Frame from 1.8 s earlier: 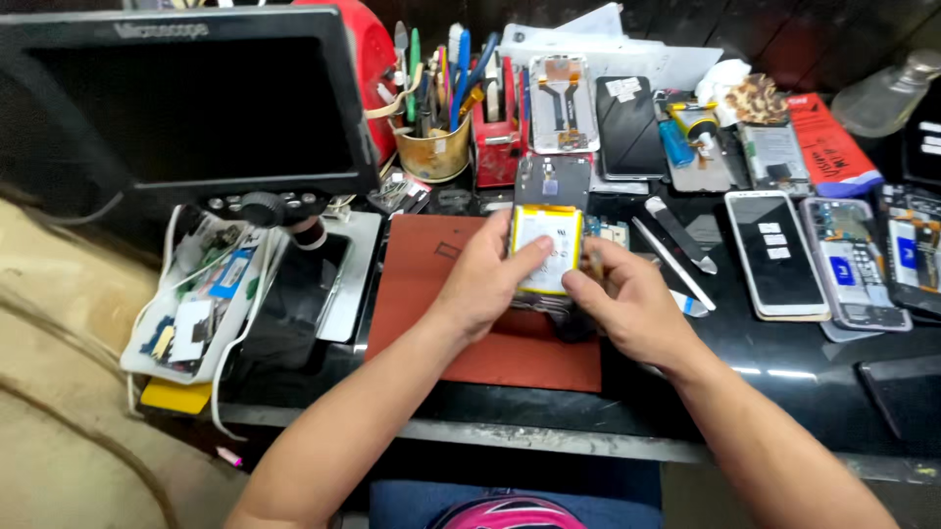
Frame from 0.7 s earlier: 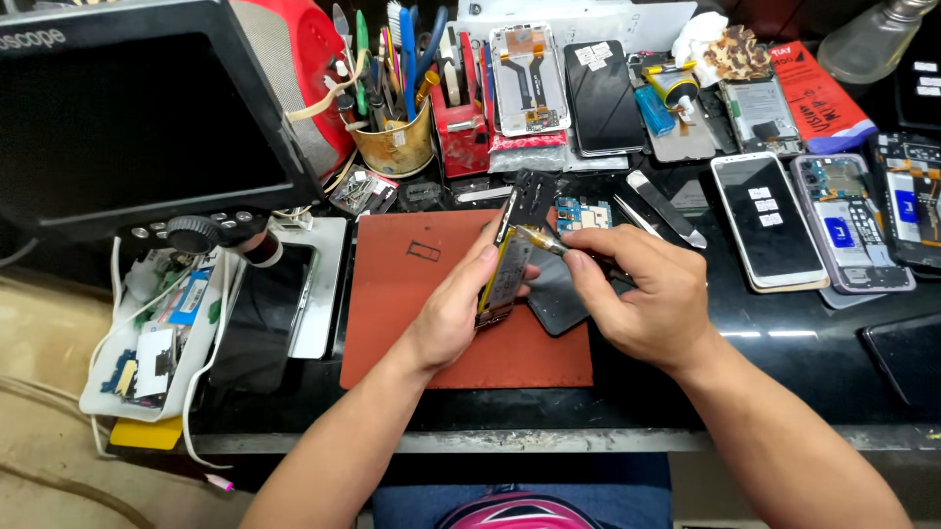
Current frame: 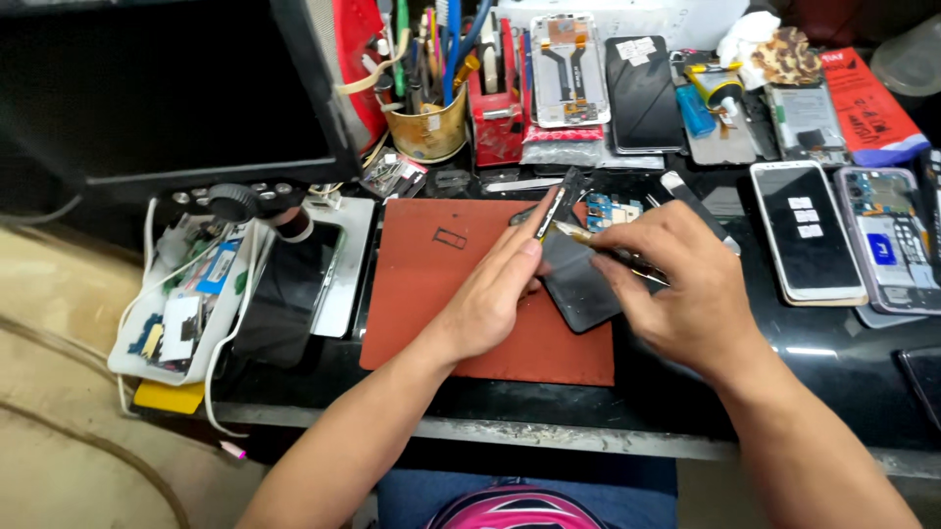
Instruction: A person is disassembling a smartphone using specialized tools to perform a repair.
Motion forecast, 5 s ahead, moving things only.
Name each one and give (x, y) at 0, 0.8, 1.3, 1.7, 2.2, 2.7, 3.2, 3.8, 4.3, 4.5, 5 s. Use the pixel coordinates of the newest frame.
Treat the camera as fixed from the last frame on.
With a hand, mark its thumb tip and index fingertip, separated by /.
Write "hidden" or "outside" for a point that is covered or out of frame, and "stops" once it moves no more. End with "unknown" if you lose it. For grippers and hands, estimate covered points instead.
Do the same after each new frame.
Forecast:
opened smartphone with yellow-edged battery: (547, 228) (545, 224) (547, 227) (529, 227) (525, 223) (540, 231) (534, 229) (533, 230) (524, 225) (527, 229) (538, 237)
precision screwdriver: (606, 251) (597, 245) (601, 248) (614, 239) (615, 235) (614, 244) (607, 240) (609, 240) (618, 236) (629, 226) (642, 219)
left hand: (533, 246)/(550, 196) (529, 241)/(550, 196) (527, 243)/(550, 200) (500, 217)/(528, 183) (493, 218)/(523, 177) (514, 243)/(541, 194) (509, 234)/(534, 190) (510, 234)/(535, 191) (494, 218)/(529, 183) (494, 219)/(528, 183) (504, 230)/(548, 197)
right hand: (601, 254)/(594, 235) (598, 254)/(593, 231) (592, 256)/(593, 223) (611, 242)/(606, 224) (616, 232)/(608, 224) (603, 243)/(608, 218) (603, 249)/(599, 213) (620, 234)/(604, 213) (618, 233)/(611, 217) (634, 221)/(623, 210) (654, 209)/(638, 205)

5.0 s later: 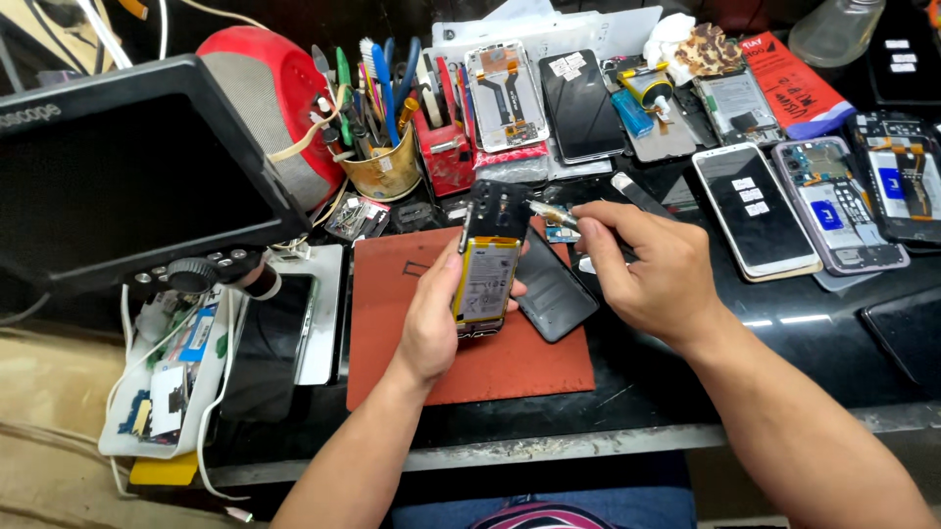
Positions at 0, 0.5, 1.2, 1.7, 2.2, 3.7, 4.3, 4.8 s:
left hand: (454, 258)/(495, 220) (468, 265)/(499, 221) (476, 268)/(502, 224) stops
right hand: (589, 217)/(576, 215) (581, 223)/(569, 218) (582, 222)/(568, 206) (567, 235)/(569, 201) (572, 233)/(562, 202) (569, 231)/(568, 214) (563, 240)/(559, 217) (582, 227)/(567, 211)

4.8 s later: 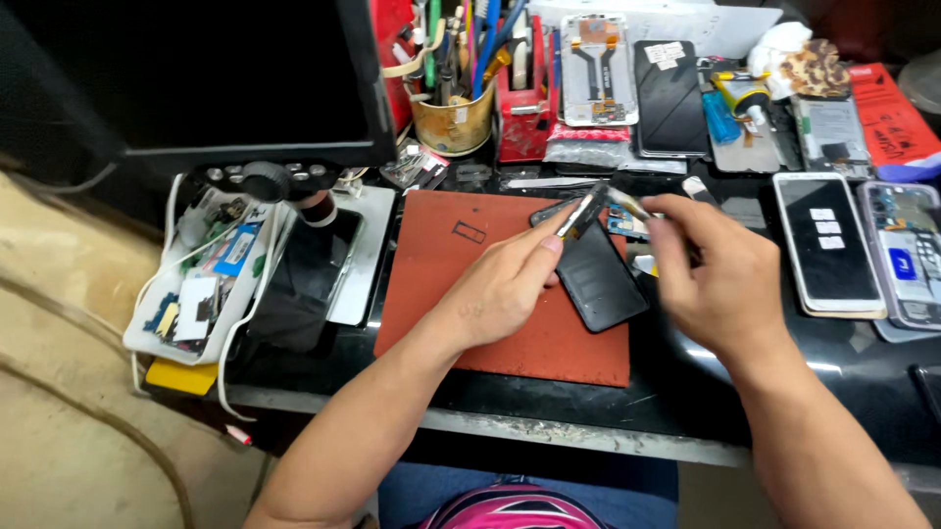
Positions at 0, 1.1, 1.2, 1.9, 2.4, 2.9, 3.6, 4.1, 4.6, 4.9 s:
opened smartphone with yellow-edged battery: (573, 228) (575, 229) (575, 228) (571, 237) (570, 253) stops
left hand: (557, 239)/(589, 199) (553, 235)/(582, 202) (552, 236)/(582, 199) (552, 230)/(580, 201) (553, 237)/(587, 214) stops
right hand: (667, 220)/(652, 200) (651, 226)/(667, 178) (673, 215)/(657, 185) (653, 222)/(654, 197) (647, 222)/(645, 197) (653, 219)/(657, 199) (653, 214)/(657, 193) (650, 215)/(654, 194) stops

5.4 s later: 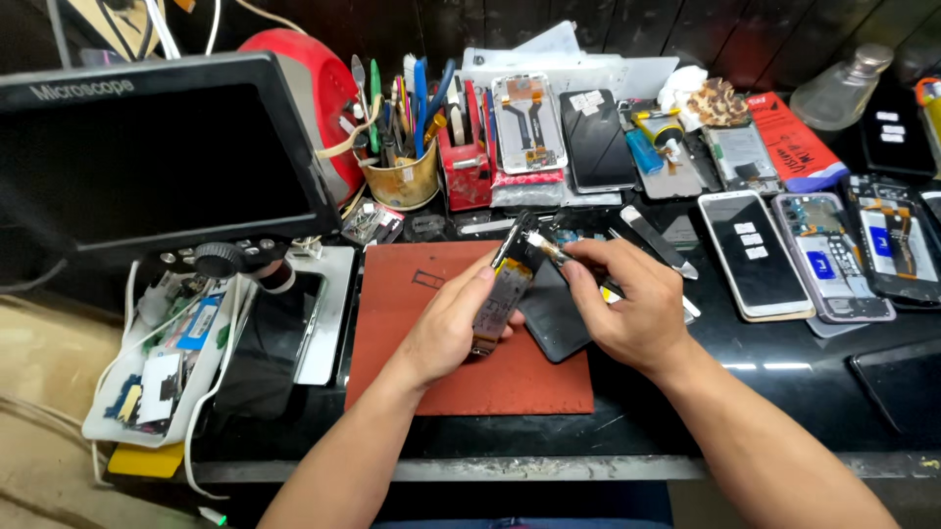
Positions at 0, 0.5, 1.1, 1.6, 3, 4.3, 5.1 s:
opened smartphone with yellow-edged battery: (507, 282) (503, 265) (491, 257) (474, 248) (482, 262) stops
precision screwdriver: (570, 264) (568, 256) (556, 242) (536, 222) (537, 222) (534, 216) (529, 218)
left hand: (489, 270)/(516, 246) (486, 266)/(508, 237) (473, 263)/(497, 231) (458, 255)/(477, 219) (462, 257)/(481, 222) (456, 251)/(501, 240) (456, 255)/(484, 225)
right hand: (569, 260)/(566, 245) (573, 253)/(567, 241) (550, 234)/(546, 225) (527, 219)/(518, 208) (536, 218)/(530, 212) (535, 217)/(528, 201) (533, 220)/(528, 205)

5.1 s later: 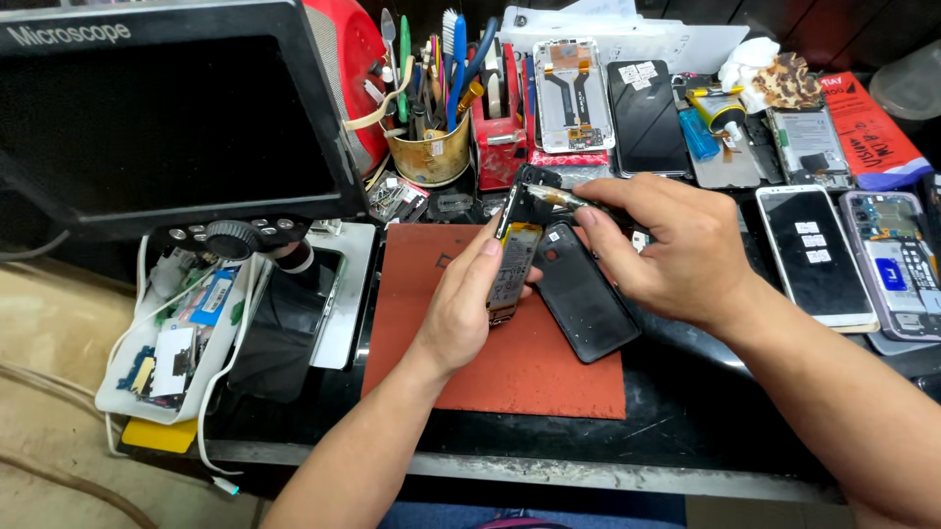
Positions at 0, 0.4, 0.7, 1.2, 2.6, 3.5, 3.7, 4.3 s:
opened smartphone with yellow-edged battery: (518, 244) (517, 235) (519, 236) (521, 247) (525, 252) (507, 243) (499, 239) (510, 244)
precision screwdriver: (581, 207) (588, 208) (593, 209) (588, 202) (566, 205) (614, 197) stops
left hand: (493, 243)/(523, 209) (495, 243)/(514, 199) (497, 242)/(517, 201) (491, 237)/(537, 227) (491, 238)/(540, 233) (474, 233)/(527, 218) (458, 232)/(520, 213) (476, 247)/(523, 216)
right hand: (586, 210)/(581, 192) (581, 220)/(591, 166) (578, 227)/(587, 172) (587, 212)/(583, 186) (575, 215)/(552, 203) (606, 194)/(601, 181) (620, 183)/(612, 181) (615, 187)/(612, 180)

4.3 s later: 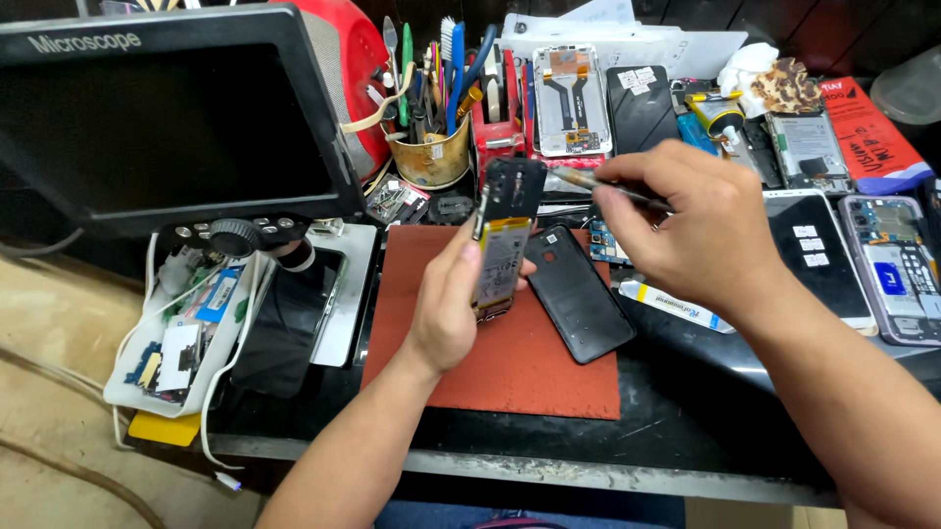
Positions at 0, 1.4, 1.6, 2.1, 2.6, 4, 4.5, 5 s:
opened smartphone with yellow-edged battery: (504, 240) (505, 241) (505, 241) (502, 239) (474, 230) (447, 213) (449, 212) (475, 223)
left hand: (470, 242)/(517, 213) (475, 242)/(516, 213) (474, 241)/(517, 213) (471, 237)/(519, 215) (432, 217)/(503, 203) (405, 209)/(469, 182) (406, 210)/(468, 182) (427, 213)/(501, 197)
right hand: (607, 184)/(603, 177) (605, 187)/(597, 167) (602, 190)/(601, 165) (595, 196)/(593, 168) (607, 206)/(588, 166) (583, 310)/(602, 312) (582, 306)/(607, 302) (564, 274)/(608, 268)

